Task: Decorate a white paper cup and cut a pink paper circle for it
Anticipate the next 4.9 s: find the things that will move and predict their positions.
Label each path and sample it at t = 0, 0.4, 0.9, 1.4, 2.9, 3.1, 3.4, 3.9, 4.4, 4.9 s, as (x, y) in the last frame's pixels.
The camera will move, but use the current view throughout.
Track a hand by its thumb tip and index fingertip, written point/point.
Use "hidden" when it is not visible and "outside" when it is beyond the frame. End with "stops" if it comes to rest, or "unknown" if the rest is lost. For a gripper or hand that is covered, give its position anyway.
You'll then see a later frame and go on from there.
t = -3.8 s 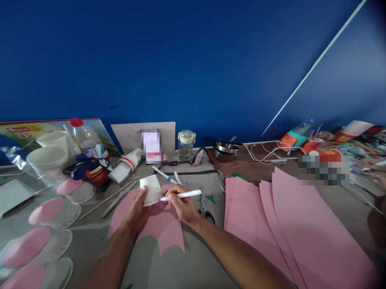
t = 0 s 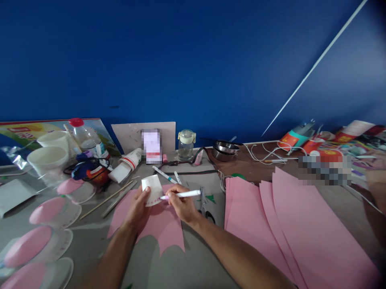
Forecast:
left hand: (151, 186)/(154, 184) (148, 185)/(153, 185) (150, 186)/(153, 185) (151, 185)/(153, 186) (150, 185)/(155, 181) (148, 185)/(154, 180) (148, 185)/(153, 182) (145, 185)/(154, 181) (150, 189)/(154, 182) (148, 186)/(143, 177)
right hand: (169, 193)/(168, 199) (171, 190)/(171, 197) (169, 193)/(168, 200) (170, 193)/(169, 199) (178, 182)/(175, 175) (175, 185)/(172, 180) (171, 191)/(167, 183) (172, 185)/(169, 185) (169, 186)/(167, 189) (173, 187)/(172, 176)

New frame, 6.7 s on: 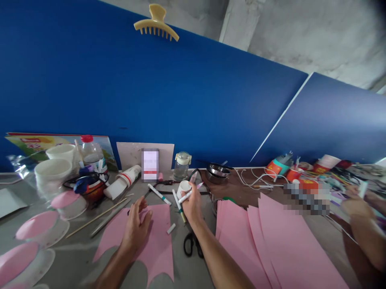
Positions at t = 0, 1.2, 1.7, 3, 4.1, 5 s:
white marker with pink tip: (189, 193) (164, 205) (147, 201) (163, 207) (164, 208) (161, 206)
translucent white marker cap: (171, 229) hidden (168, 229) (181, 194) (176, 200) (174, 197)
left hand: (148, 211)/(145, 199) (163, 218)/(165, 211) (152, 208)/(150, 208) (156, 214)/(160, 209) (155, 214)/(161, 210) (150, 212)/(155, 210)
right hand: (184, 192)/(188, 182) (162, 215)/(155, 194) (176, 228)/(169, 226) (183, 196)/(179, 194) (176, 203)/(172, 204) (168, 202)/(167, 196)

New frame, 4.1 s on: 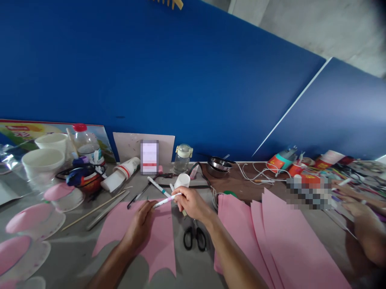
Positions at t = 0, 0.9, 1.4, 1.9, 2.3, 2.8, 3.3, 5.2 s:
white paper cup: (182, 182) (182, 182) (182, 182) (182, 182) (182, 182) (182, 184) (169, 194) (148, 230)
white marker with pink tip: (164, 201) (160, 199) (133, 186) (137, 191) stops
translucent white marker cap: (177, 195) (173, 193) (139, 174) hidden hidden hidden hidden hidden
left hand: (154, 207)/(160, 202) (149, 205)/(155, 203) (134, 199)/(130, 186) (142, 203)/(147, 200) (144, 205)/(149, 204) (144, 203)/(148, 205) (148, 204)/(147, 199) (116, 188)/(121, 187)
right hand: (177, 196)/(172, 198) (167, 195)/(167, 189) (161, 208)/(157, 205) (179, 196)/(174, 196) (174, 200)/(170, 200) (184, 182)/(192, 168) (168, 194)/(172, 174) outside

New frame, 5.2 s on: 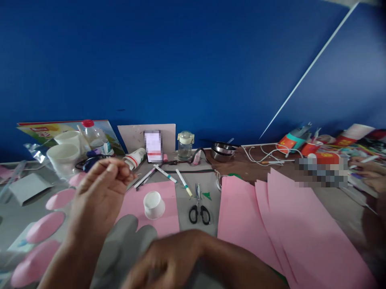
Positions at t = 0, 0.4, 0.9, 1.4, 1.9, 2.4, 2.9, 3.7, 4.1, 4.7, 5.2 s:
white marker with green tip: (183, 181) (183, 181) (183, 181) (183, 181) (183, 181) (179, 178) (124, 211) (127, 205) (128, 206) (110, 197) (139, 217)
pale yellow marker cap: (189, 192) (189, 192) (189, 192) (189, 192) (189, 192) hidden hidden (148, 221) (150, 223) (177, 186) (184, 181)
left hand: (117, 166)/(121, 166) (152, 215)/(149, 189) (156, 209)/(158, 195) (156, 208)/(148, 187) (155, 210)/(151, 190) (155, 211)/(150, 190) (129, 210)/(135, 199) (135, 210)/(139, 209) (137, 210)/(140, 210) (111, 197)/(115, 196) (142, 226)/(146, 228)
right hand: (137, 267)/(123, 272) (187, 181)/(185, 181) (204, 212)/(200, 206) (205, 210)/(202, 203) (198, 201)/(198, 199) (187, 185)/(184, 182) (143, 222)/(137, 221) (142, 218)/(145, 232) (144, 222)/(149, 238) (177, 189)/(176, 195) (151, 211)/(149, 207)

